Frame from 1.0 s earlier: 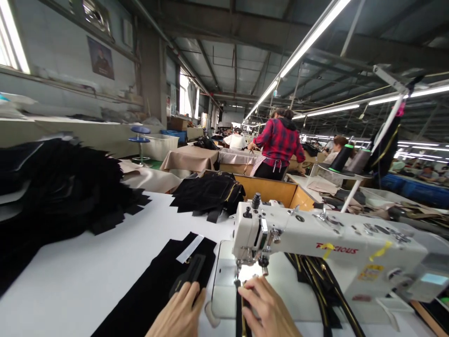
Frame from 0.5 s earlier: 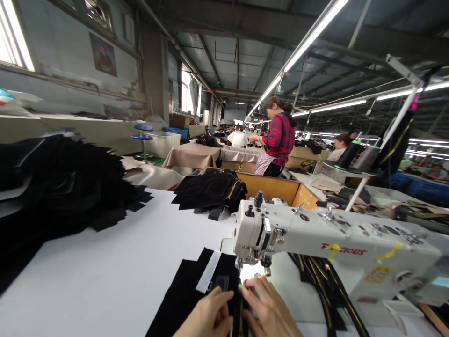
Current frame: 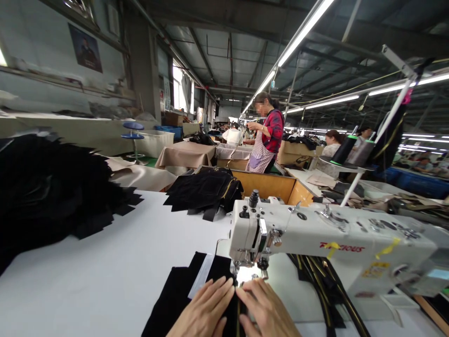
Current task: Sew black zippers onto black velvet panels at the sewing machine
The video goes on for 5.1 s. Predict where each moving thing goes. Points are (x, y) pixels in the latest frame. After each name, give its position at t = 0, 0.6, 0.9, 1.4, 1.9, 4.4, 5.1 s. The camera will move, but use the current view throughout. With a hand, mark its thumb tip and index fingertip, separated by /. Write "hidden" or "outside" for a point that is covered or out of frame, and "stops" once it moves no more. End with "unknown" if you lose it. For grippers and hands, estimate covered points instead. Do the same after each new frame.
black velvet panel with leather trim and white label: (188, 298) (189, 297) (187, 298) (188, 296) (190, 293) (185, 331) (189, 311)
black zipper with gold teeth: (239, 314) (239, 314) (238, 315) (239, 312) (239, 309) hidden (240, 328)
left hand: (220, 316)/(239, 287) (221, 315)/(241, 288) (221, 313)/(241, 287) (221, 309)/(241, 285) (222, 306)/(241, 285) outside unknown

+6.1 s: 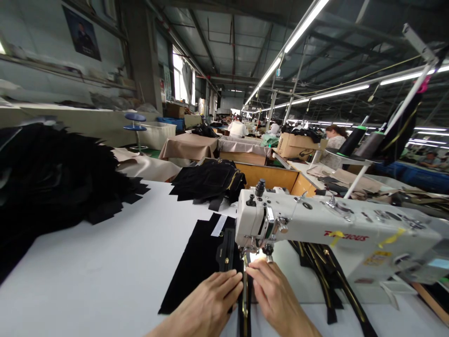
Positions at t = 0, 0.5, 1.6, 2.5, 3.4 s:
black velvet panel with leather trim and white label: (203, 262) (207, 252) (208, 246) (211, 239) (210, 238)
black zipper with gold teeth: (245, 292) (245, 279) (246, 266) (244, 259) (244, 256)
left hand: (224, 302)/(246, 285) (222, 291)/(245, 279) (230, 281)/(238, 285) (237, 275)/(244, 273) (237, 272)/(247, 274)
right hand: (260, 280)/(243, 273) (259, 301)/(243, 303) (257, 296)/(240, 290) (258, 295)/(240, 271) (257, 295)/(242, 265)

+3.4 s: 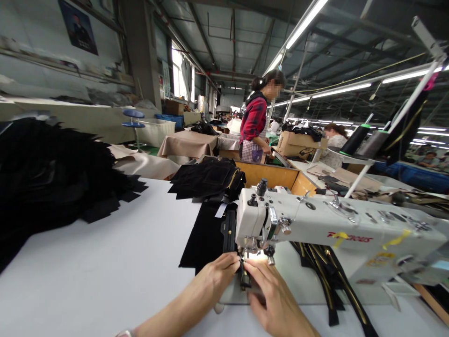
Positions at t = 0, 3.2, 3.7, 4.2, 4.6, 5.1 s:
black velvet panel with leather trim and white label: (210, 238) hidden hidden hidden (292, 302) (295, 305)
black zipper with gold teeth: (244, 256) hidden hidden hidden (248, 299) (246, 301)
black velvet panel with black edge strip: hidden hidden hidden (41, 310) (142, 296) (196, 298)

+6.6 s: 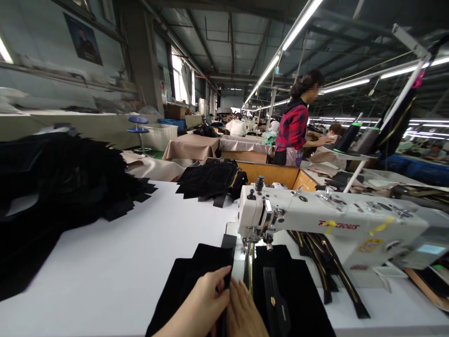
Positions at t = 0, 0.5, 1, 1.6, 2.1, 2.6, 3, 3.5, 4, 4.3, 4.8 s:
black velvet panel with leather trim and white label: (288, 290) (288, 290) (288, 286) (287, 285) (287, 284) (287, 283) (287, 281) (286, 279) (283, 270) stops
black zipper with gold teeth: (250, 284) (250, 284) (248, 287) (249, 288) (249, 288) (250, 286) (250, 284) (250, 284) (249, 275) stops
black velvet panel with black edge strip: (196, 286) (193, 286) (206, 285) (203, 282) (206, 283) (206, 280) (207, 278) (207, 278) (207, 270) stops
left hand: (228, 296)/(234, 271) (219, 306)/(231, 275) (238, 297)/(247, 278) (234, 287)/(245, 272) (231, 296)/(252, 273) (234, 287)/(252, 268) (233, 289)/(252, 270) (234, 282)/(253, 265) (236, 274)/(253, 258) stops
right hand: (223, 314)/(216, 288) (217, 317)/(210, 295) (259, 299)/(243, 270) (256, 297)/(243, 275) (259, 296)/(244, 274) (259, 296)/(244, 278) (258, 296)/(244, 279) (257, 263)/(247, 248) (260, 281)/(246, 260) (261, 286)/(245, 261) (258, 281)/(245, 259)

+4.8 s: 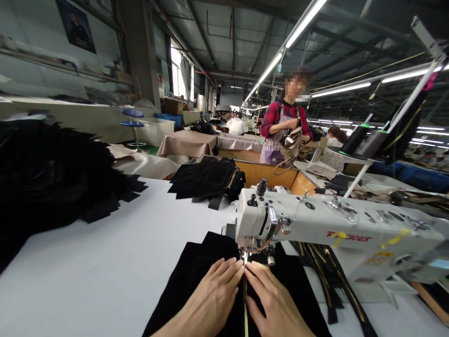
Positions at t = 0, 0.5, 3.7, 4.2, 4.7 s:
black velvet panel with leather trim and white label: (286, 284) (286, 286) hidden hidden (291, 299)
black velvet panel with black edge strip: (199, 283) (197, 287) (200, 302) (199, 301) (200, 292)
left hand: (231, 286)/(250, 269) (232, 286)/(248, 276) outside outside outside/(251, 336)

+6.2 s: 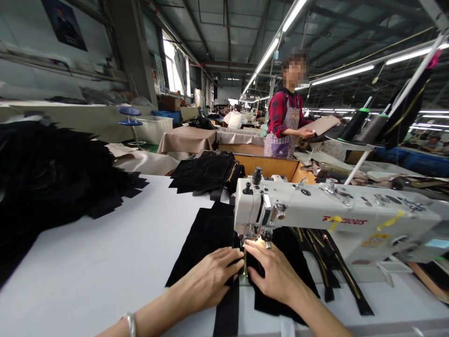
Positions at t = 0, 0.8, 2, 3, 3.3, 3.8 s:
black velvet panel with leather trim and white label: (282, 265) (281, 257) (281, 257) (281, 257) (280, 251) (279, 247)
black zipper with gold teeth: (245, 255) (245, 248) (245, 248) (245, 248) (244, 244) (244, 241)
black velvet panel with black edge strip: (208, 253) (209, 245) (210, 245) (209, 245) (211, 237) (211, 233)
left hand: (231, 276)/(249, 268) (223, 277)/(240, 270) (230, 275)/(246, 274) (235, 278)/(244, 277) (231, 264)/(243, 266) (230, 261)/(241, 261)
right hand: (254, 266)/(243, 248) (257, 267)/(246, 269) (263, 258)/(253, 262) (255, 268)/(243, 268) (257, 267)/(243, 257) (260, 261)/(245, 256)

